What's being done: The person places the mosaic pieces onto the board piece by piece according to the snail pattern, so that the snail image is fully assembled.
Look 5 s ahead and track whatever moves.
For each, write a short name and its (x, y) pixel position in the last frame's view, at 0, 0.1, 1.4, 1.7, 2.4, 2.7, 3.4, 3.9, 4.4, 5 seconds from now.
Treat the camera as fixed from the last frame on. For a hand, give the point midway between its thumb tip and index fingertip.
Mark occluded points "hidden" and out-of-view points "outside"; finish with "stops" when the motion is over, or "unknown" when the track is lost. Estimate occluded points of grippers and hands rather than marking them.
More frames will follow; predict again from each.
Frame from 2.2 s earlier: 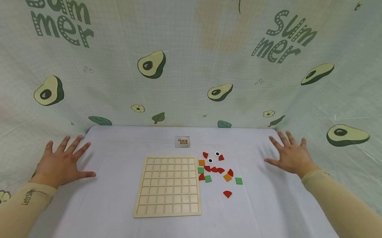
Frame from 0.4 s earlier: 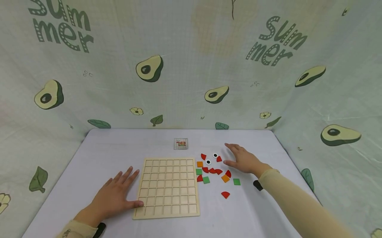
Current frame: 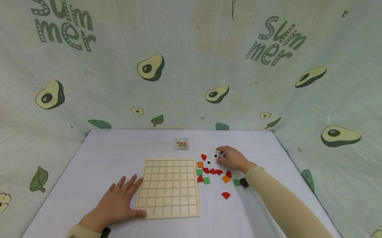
white square eye tile: (215, 156) (215, 156) (216, 155) (214, 154) (184, 158) (171, 163) (159, 168) stops
right hand: (218, 157) (218, 158) (217, 159) (214, 157) (184, 161) (171, 166) (158, 171) stops

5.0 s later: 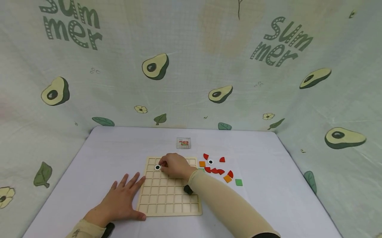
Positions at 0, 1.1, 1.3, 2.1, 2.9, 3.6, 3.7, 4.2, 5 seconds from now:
white square eye tile: (211, 162) (211, 162) (211, 162) (211, 162) (212, 162) (212, 161) (211, 160) (186, 160) (166, 166)
right hand: (160, 169) (214, 162) (212, 163) (212, 165) (212, 165) (212, 164) (211, 163) (186, 162) (166, 169)

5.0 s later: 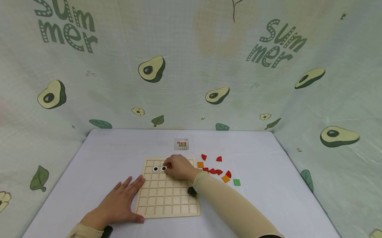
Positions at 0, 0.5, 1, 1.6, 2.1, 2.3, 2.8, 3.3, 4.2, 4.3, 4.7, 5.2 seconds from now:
right hand: (163, 171) (165, 169) (165, 169) (191, 167) (214, 166) (216, 165) (212, 161) (204, 160) (206, 163) stops

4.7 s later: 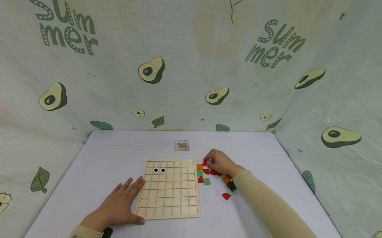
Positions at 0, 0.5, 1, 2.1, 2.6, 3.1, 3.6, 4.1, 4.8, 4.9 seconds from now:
red quarter-circle tile: (205, 163) (206, 162) (205, 162) (204, 162) (198, 163) (182, 167) (163, 176) (158, 177) stops
right hand: (206, 165) (207, 165) (206, 165) (205, 165) (198, 165) (182, 169) (163, 178) (158, 180) stops

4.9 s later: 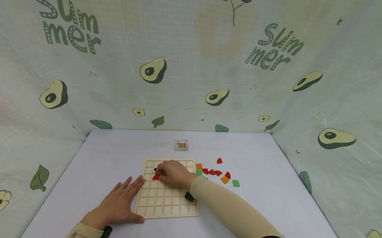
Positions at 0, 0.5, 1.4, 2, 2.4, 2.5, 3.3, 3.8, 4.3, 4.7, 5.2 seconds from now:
right hand: (157, 177) (156, 178) (171, 173) (205, 169) (214, 169) (215, 169) (221, 165) (221, 165) (217, 166) stops

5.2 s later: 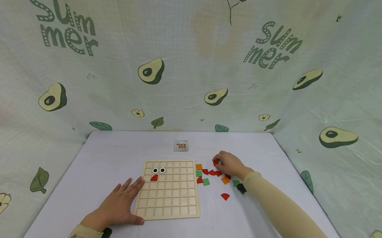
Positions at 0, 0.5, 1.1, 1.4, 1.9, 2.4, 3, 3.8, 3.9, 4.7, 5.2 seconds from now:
red quarter-circle tile: (215, 163) (217, 162) (212, 161) (201, 162) (176, 169) (165, 175) (162, 177) stops
right hand: (216, 167) (217, 166) (211, 165) (200, 165) (174, 172) (162, 179) (162, 179) (165, 179) (167, 178) (208, 170) (212, 172)

